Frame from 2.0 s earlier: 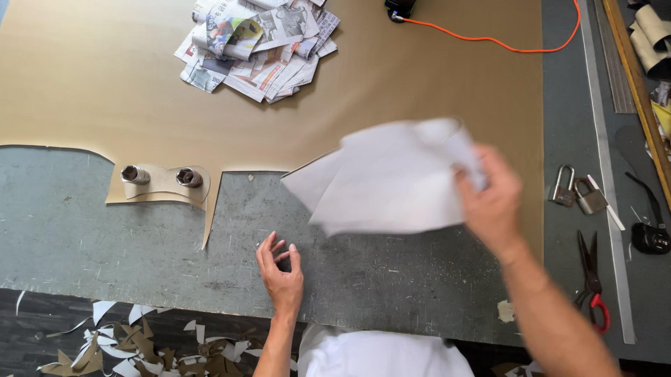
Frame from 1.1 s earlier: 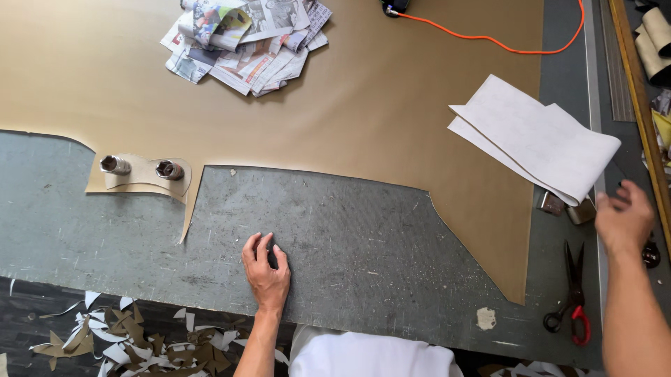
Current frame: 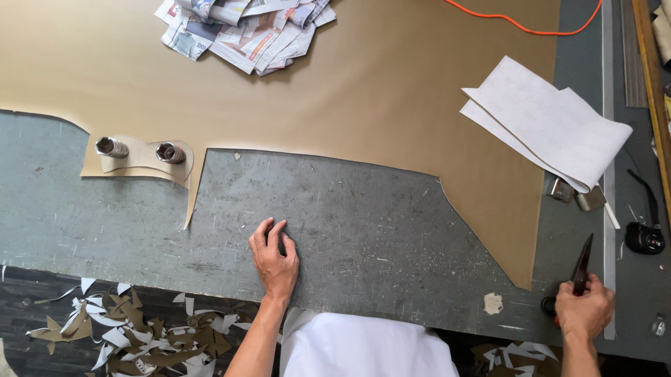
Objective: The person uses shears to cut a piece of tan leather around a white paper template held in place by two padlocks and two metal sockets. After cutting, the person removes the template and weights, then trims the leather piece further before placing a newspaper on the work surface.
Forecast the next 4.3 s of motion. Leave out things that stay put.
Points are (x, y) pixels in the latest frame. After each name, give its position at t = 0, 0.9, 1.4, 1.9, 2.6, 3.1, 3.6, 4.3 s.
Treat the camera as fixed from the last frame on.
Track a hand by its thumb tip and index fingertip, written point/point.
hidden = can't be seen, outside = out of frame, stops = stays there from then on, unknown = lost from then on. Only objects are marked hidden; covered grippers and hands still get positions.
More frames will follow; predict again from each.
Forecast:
red and black shears: (579, 276) (401, 222) (414, 208) (430, 222) (173, 259) (136, 271) (126, 255) (99, 237)
left hand: (285, 236)/(282, 223) (254, 230)/(256, 214) (156, 230)/(152, 215) (103, 190)/(101, 174) (122, 193)/(101, 155) (132, 180)/(130, 158) (127, 181)/(129, 164) (126, 190)/(134, 172)
right hand: (568, 286)/(589, 282) (410, 239)/(419, 220) (424, 231)/(430, 214) (443, 268)/(457, 243) (183, 307)/(196, 290) (123, 316)/(139, 309) (92, 284)/(113, 279) (67, 255)/(89, 258)

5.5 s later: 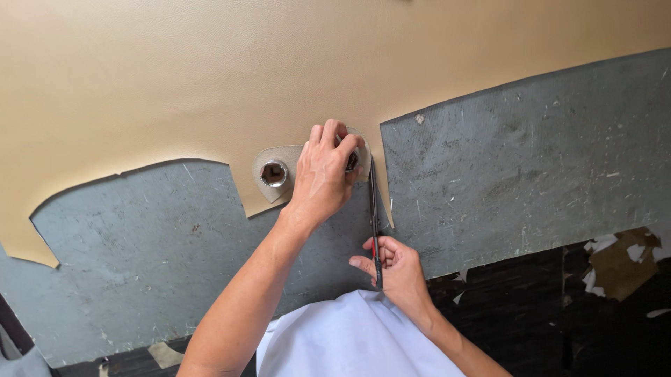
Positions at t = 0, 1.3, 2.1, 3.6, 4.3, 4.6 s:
red and black shears: (374, 225) (378, 214) (379, 213) (382, 221) (386, 212) (389, 212)
right hand: (353, 261)/(363, 251) (367, 253)/(374, 245) (367, 252)/(374, 244) (372, 262)/(376, 254) (380, 255)/(386, 248) (385, 254)/(391, 243)

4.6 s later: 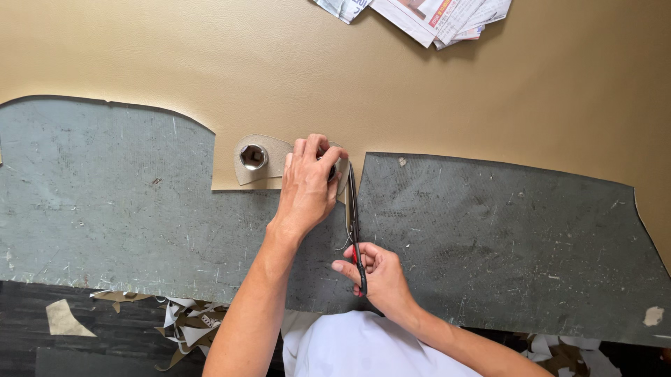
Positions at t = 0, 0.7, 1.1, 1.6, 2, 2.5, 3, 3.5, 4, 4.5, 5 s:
red and black shears: (354, 228) (370, 213) (380, 205) (399, 187) (407, 168) (409, 143) (401, 132) (394, 132) (412, 133) (431, 145) (422, 154)
pointed tan leather scrap: hidden hidden (355, 189) (355, 189) (355, 189) (355, 189) (355, 189) (355, 189) (355, 189) (355, 189) (363, 201)
left hand: (335, 176)/(344, 155) (338, 175)/(335, 145) (337, 176)/(311, 139) (342, 179)/(321, 152) (341, 178)/(323, 153) (346, 170)/(324, 150) (348, 171)/(327, 152) (349, 172)/(328, 154) (352, 173)/(326, 149) (364, 178)/(316, 144) (367, 200)/(327, 133)
right hand: (335, 265)/(344, 258) (360, 255)/(371, 248) (377, 248)/(390, 236) (408, 229)/(414, 214) (422, 206)/(430, 194) (432, 176)/(444, 156) (428, 157)/(445, 135) (422, 160)/(437, 138) (454, 155)/(453, 137) (465, 172)/(452, 155) (454, 195)/(443, 177)

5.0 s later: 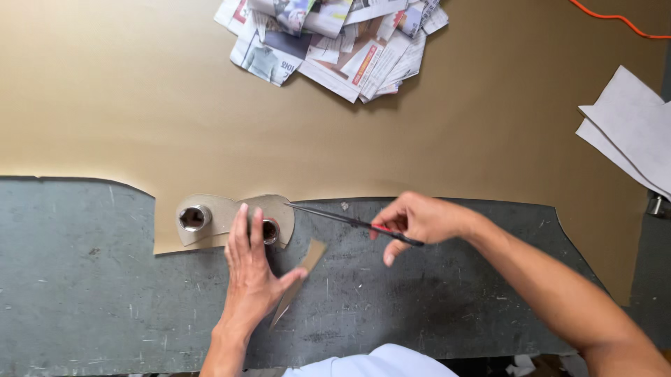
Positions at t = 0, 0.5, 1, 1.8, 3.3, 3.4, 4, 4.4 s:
red and black shears: (354, 222) (371, 268) (346, 272) (336, 267) (320, 244) (320, 244) (304, 232) (296, 231)
pointed tan leather scrap: (299, 276) (307, 292) stops
left hand: (305, 273)/(255, 210) (270, 230)/(266, 199) (267, 254)/(251, 237) (256, 264)/(255, 241) (250, 260)/(229, 239) (245, 258)/(224, 239) (254, 247)/(204, 245) (253, 248)/(202, 246)
right hand: (388, 263)/(377, 243) (391, 313)/(389, 292) (369, 316)/(367, 296) (358, 311)/(359, 291) (349, 279)/(347, 262) (348, 278)/(348, 261) (338, 262)/(335, 243) (331, 260)/(327, 238)

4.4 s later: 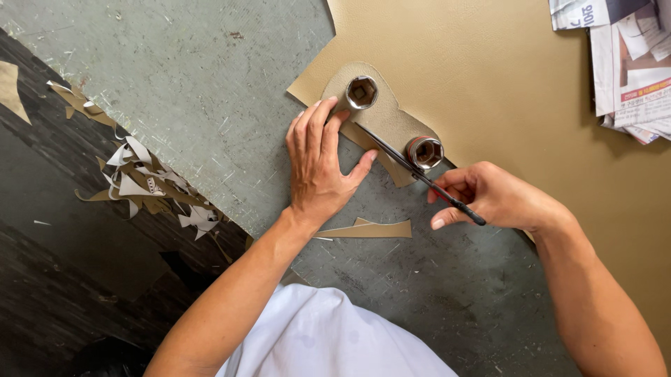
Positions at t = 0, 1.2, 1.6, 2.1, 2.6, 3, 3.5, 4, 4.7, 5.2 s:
red and black shears: (419, 175) (404, 152) (400, 150) (405, 149) (414, 173) (464, 265) (483, 259) (462, 240) (474, 239) (473, 232)
metal socket: (425, 153) (425, 153) (425, 153) (425, 153) (425, 153) (425, 153) (425, 153) (425, 153) (410, 124) (407, 127)
pointed tan leather scrap: (368, 229) (368, 229) (368, 229) (368, 229) (368, 229) (368, 229) (395, 234) (351, 260) stops
left hand: (373, 154)/(342, 111) (372, 156)/(331, 100) (352, 144)/(318, 86) (361, 144)/(328, 81) (368, 158)/(345, 90) (363, 186)/(369, 158) (382, 236)/(395, 224) (430, 153)/(432, 80) (404, 140)/(425, 95) (406, 146)/(420, 98)
right hand: (432, 227)/(435, 205) (423, 206)/(429, 187) (419, 206)/(429, 184) (422, 203)/(430, 180) (420, 228)/(434, 206) (455, 321)/(458, 298) (457, 298)/(458, 282) (455, 290)/(453, 274) (475, 287)/(467, 269) (473, 279)/(464, 261)

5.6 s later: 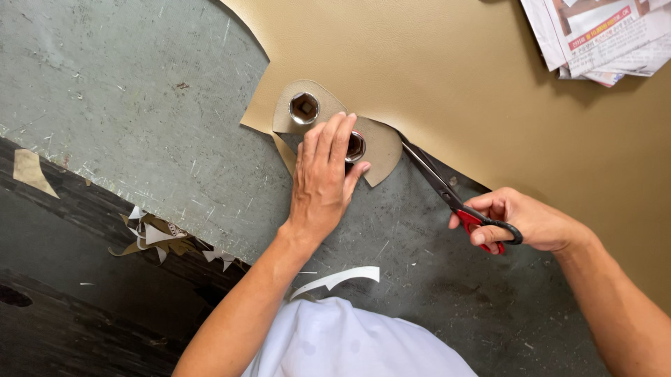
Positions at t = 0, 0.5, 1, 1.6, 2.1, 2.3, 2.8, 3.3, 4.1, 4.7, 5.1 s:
red and black shears: (451, 197) (444, 158) (440, 123) (442, 114) (439, 116) (437, 132) (404, 207) (385, 204) (390, 206) (418, 177) (414, 170)
metal socket: (352, 147) (355, 160) (360, 160) (359, 159) (358, 160) (355, 160) (352, 153) (348, 152) (350, 155) (357, 159) (355, 158)
curved beige template piece: (338, 124) (338, 124) (338, 124) (338, 124) (338, 124) (338, 124) (347, 125) stops
left hand: (367, 168)/(352, 115) (367, 161)/(352, 131) (358, 162)/(353, 129) (357, 162)/(353, 128) (357, 161)/(352, 128) (359, 163)/(351, 129) (366, 161)/(348, 130) (359, 164)/(343, 131) (361, 166)/(344, 133) (349, 166)/(349, 135) (350, 165)/(350, 136)
right hand: (469, 243)/(454, 230) (467, 204)/(461, 188) (479, 166)/(473, 145) (487, 153)/(477, 133) (480, 154)/(478, 136) (481, 171)/(472, 158) (410, 249)/(401, 235) (370, 237)/(375, 225) (374, 238)/(383, 225) (412, 219)/(424, 202) (401, 206)/(414, 187)

